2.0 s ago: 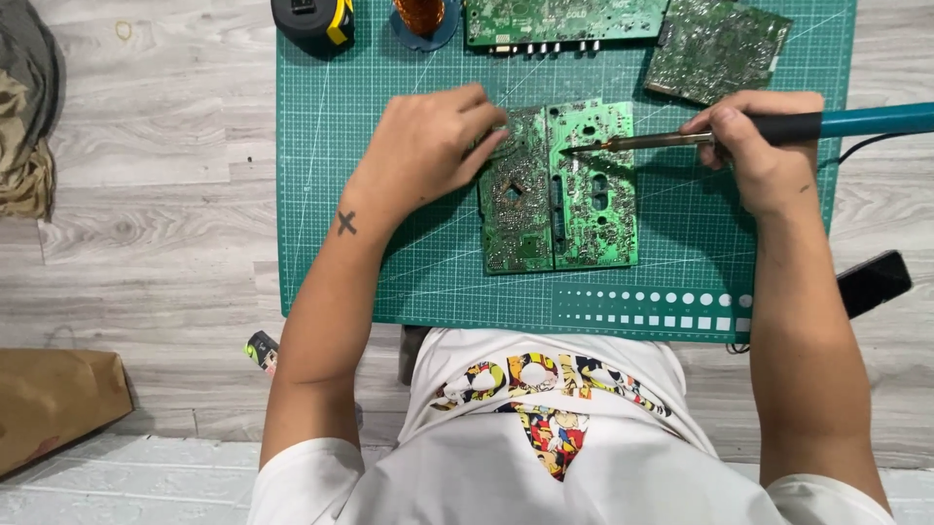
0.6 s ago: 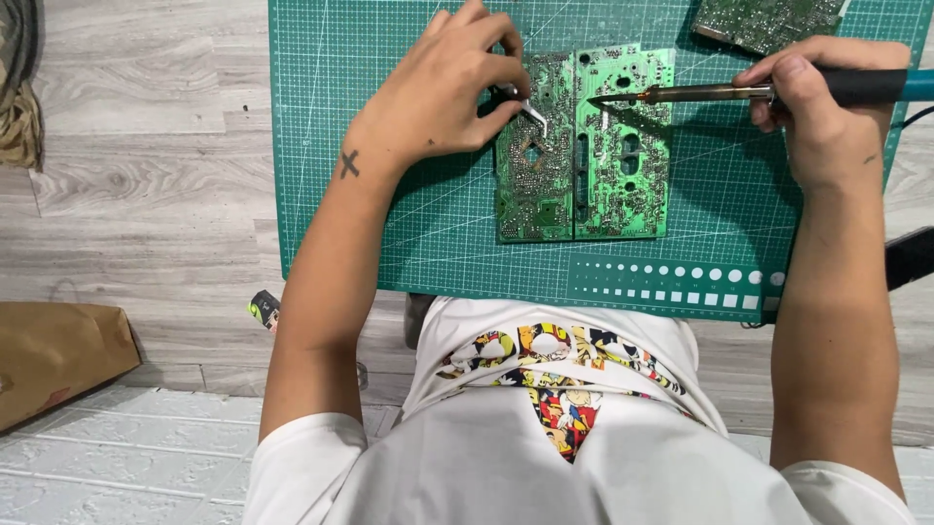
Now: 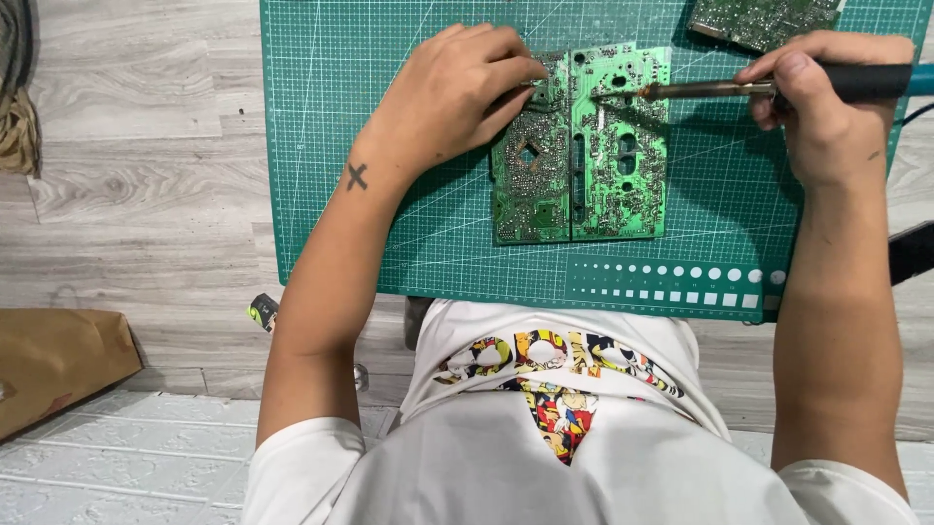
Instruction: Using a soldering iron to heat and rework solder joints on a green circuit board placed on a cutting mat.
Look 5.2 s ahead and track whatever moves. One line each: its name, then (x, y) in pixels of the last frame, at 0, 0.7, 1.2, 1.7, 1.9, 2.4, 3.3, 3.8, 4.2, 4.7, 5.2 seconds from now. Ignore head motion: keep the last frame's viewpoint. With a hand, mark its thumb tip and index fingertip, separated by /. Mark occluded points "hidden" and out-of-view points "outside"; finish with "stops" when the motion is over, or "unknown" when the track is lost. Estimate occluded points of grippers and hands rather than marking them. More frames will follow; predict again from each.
soldering iron with teal and black handle: (803, 85) (800, 82) (793, 85) (792, 81) (787, 83) (788, 81) (781, 75) (782, 75) (778, 78) (788, 76) (789, 79)
left hand: (530, 90)/(536, 74) (530, 99)/(532, 86) (530, 97)/(529, 88) (528, 97)/(529, 88) (528, 97)/(527, 88) (527, 97)/(529, 88) (519, 78)/(521, 65) (519, 78)/(521, 65) (519, 76)/(521, 63) (512, 79)/(518, 69) (512, 89)/(512, 83)
right hand: (776, 52)/(746, 69) (775, 46)/(743, 66) (761, 50)/(728, 71) (759, 49)/(730, 72) (757, 48)/(724, 70) (760, 44)/(730, 67) (750, 37)/(717, 59) (750, 42)/(722, 63) (743, 48)/(716, 65) (760, 42)/(723, 62) (759, 43)/(725, 66)

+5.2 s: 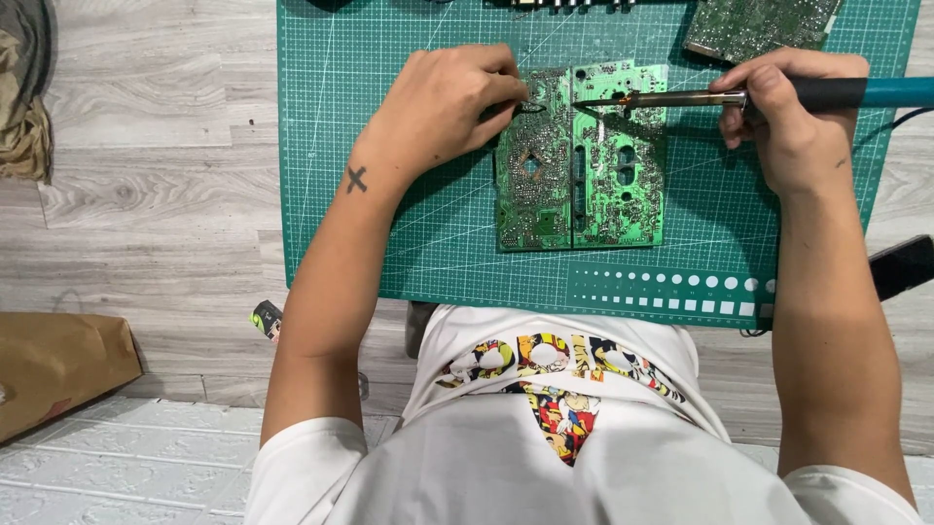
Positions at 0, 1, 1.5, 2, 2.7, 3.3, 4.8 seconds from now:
soldering iron with teal and black handle: (776, 96) (789, 96) (778, 101) (829, 101) (738, 116) (816, 104) (808, 109)
two-tone green circuit board with cutouts: (581, 157) (586, 162) (604, 162) (606, 162) (607, 138) (597, 134) (592, 123)
curved metal tweezers: (518, 102) (513, 131) (519, 141) (514, 142) (518, 159) (505, 147) (472, 118)
left hand: (516, 102)/(516, 96) (517, 122)/(515, 129) (533, 142)/(510, 148) (528, 141)/(506, 146) (535, 162)/(515, 163) (525, 155)/(505, 154) (497, 131)/(478, 131)
right hand: (748, 63)/(717, 83) (771, 63)/(735, 79) (759, 89)/(729, 76) (847, 65)/(786, 89) (717, 117)/(684, 96) (817, 72)/(769, 88) (804, 73)/(755, 94)

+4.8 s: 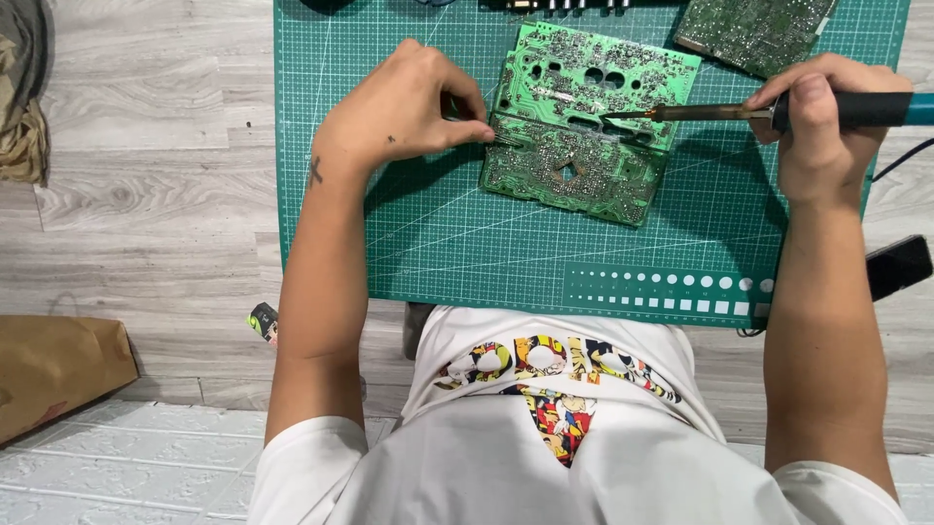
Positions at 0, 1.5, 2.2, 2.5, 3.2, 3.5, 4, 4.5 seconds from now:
soldering iron with teal and black handle: (800, 111) (732, 134) stops
curved metal tweezers: (470, 121) (498, 102) (502, 103) (504, 107) (507, 106) stops
left hand: (495, 133)/(475, 134) (503, 109)/(494, 104) (503, 107)/(497, 103) (506, 108)/(500, 106) stops
right hand: (795, 76)/(748, 97) (702, 120)/(677, 115) (709, 109)/(685, 108) (710, 114)/(683, 111) stops

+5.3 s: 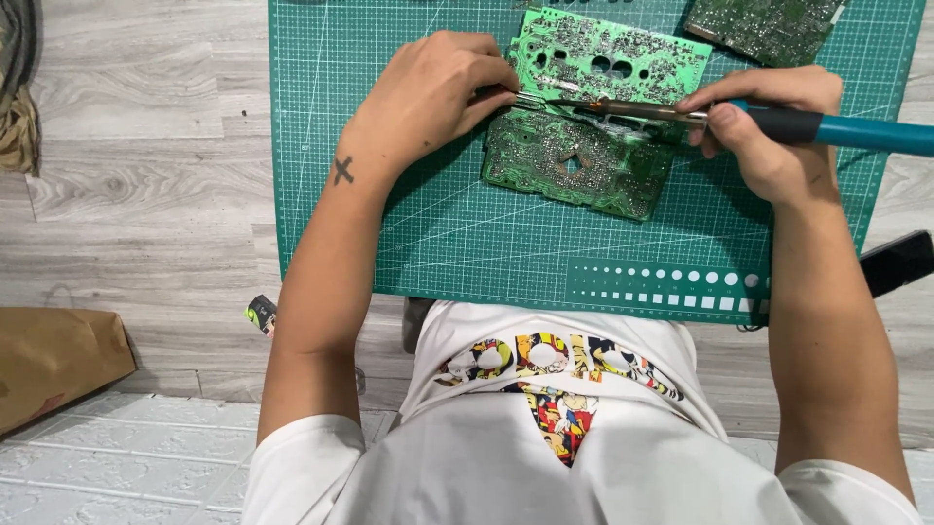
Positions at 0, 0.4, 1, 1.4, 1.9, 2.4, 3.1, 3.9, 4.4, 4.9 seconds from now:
soldering iron with teal and black handle: (737, 121) (745, 120) (776, 118) (762, 121) (762, 122) (762, 124) (765, 120) (756, 123) (769, 120) (773, 118)
left hand: (514, 95)/(508, 89) (517, 98)/(510, 89) (525, 92)/(518, 79) (527, 95)/(516, 85) (525, 96)/(518, 86) (526, 94)/(513, 86) (529, 97)/(525, 87) (525, 89)/(518, 85) (534, 98)/(527, 85) (532, 98)/(529, 85)
right hand: (711, 108)/(682, 106) (715, 106)/(690, 104) (749, 100)/(717, 94) (730, 106)/(700, 102) (732, 105)/(702, 105) (733, 109)/(706, 105) (739, 109)/(706, 102) (725, 108)/(703, 105) (740, 97)/(714, 104) (743, 93)/(717, 100)

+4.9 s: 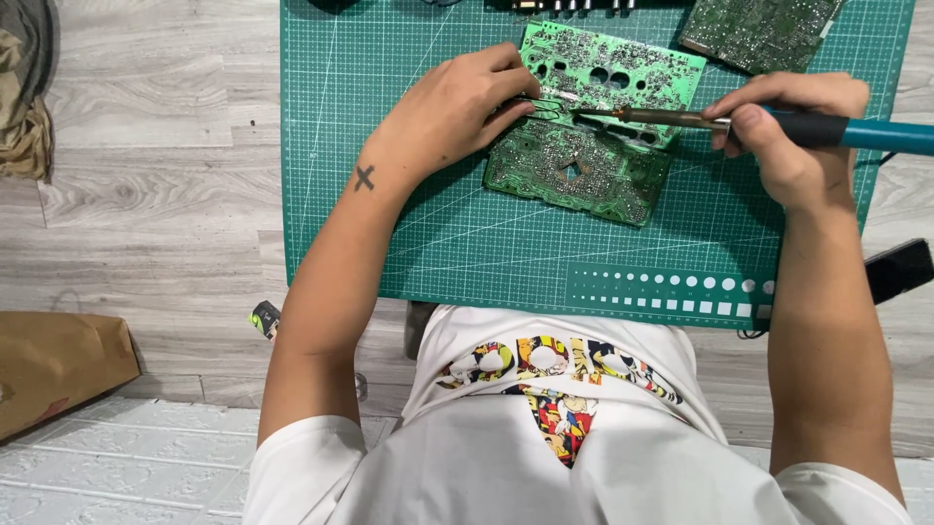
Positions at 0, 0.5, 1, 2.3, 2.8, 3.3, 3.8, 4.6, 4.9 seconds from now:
soldering iron with teal and black handle: (762, 125) (763, 124) (759, 125) (814, 105) (803, 120) (820, 128) (818, 142) (794, 127) (791, 128)
two-tone green circuit board with cutouts: (594, 124) (594, 124) (594, 124) (594, 124) (593, 136) (591, 139) (570, 158) stops
curved metal tweezers: (531, 99) (530, 100) (532, 100) (533, 99) (534, 111) (544, 108) (532, 108) (547, 130) (548, 131)
left hand: (531, 107)/(528, 95) (531, 105)/(528, 97) (531, 105)/(528, 97) (534, 105)/(530, 94) (536, 116)/(535, 105) (545, 115)/(542, 100) (540, 113)/(537, 101) (551, 127)/(541, 126) (551, 129)/(544, 124)
right hand: (732, 102)/(709, 109) (732, 103)/(712, 106) (729, 109)/(710, 111) (796, 66)/(768, 79) (777, 79)/(759, 103) (801, 89)/(767, 112) (803, 110)/(762, 135) (780, 95)/(744, 110) (773, 98)/(743, 110)

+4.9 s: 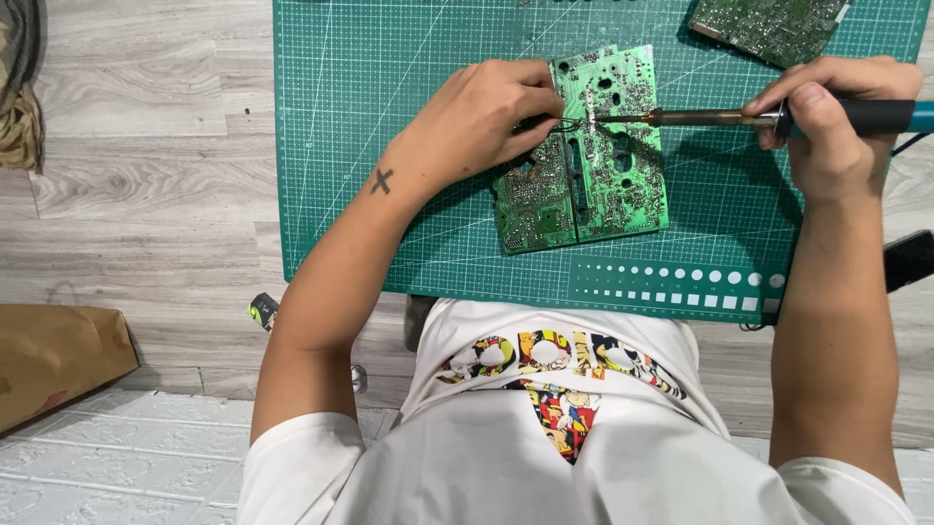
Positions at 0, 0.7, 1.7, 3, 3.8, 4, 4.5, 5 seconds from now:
soldering iron with teal and black handle: (807, 118) (826, 108) (834, 118) (836, 119) (818, 117) (828, 113) (836, 101) (846, 110)
two-tone green circuit board with cutouts: (576, 150) (576, 150) (577, 152) (575, 138) (562, 139) (561, 138) (561, 138) (574, 133)
curved metal tweezers: (553, 121) (555, 116) (509, 141) (572, 144) (553, 139) (534, 132) (531, 132) hidden
left hand: (556, 118)/(549, 113) (555, 115)/(551, 113) (497, 127)/(495, 139) (578, 146)/(570, 135) (554, 137)/(550, 134) (533, 127)/(530, 131) (532, 128)/(520, 133) (543, 132)/(534, 131)
right hand: (789, 86)/(756, 99) (814, 71)/(774, 85) (823, 81)/(784, 101) (826, 80)/(778, 106) (799, 81)/(758, 103) (816, 70)/(770, 97) (831, 53)/(783, 89) (845, 63)/(796, 102)

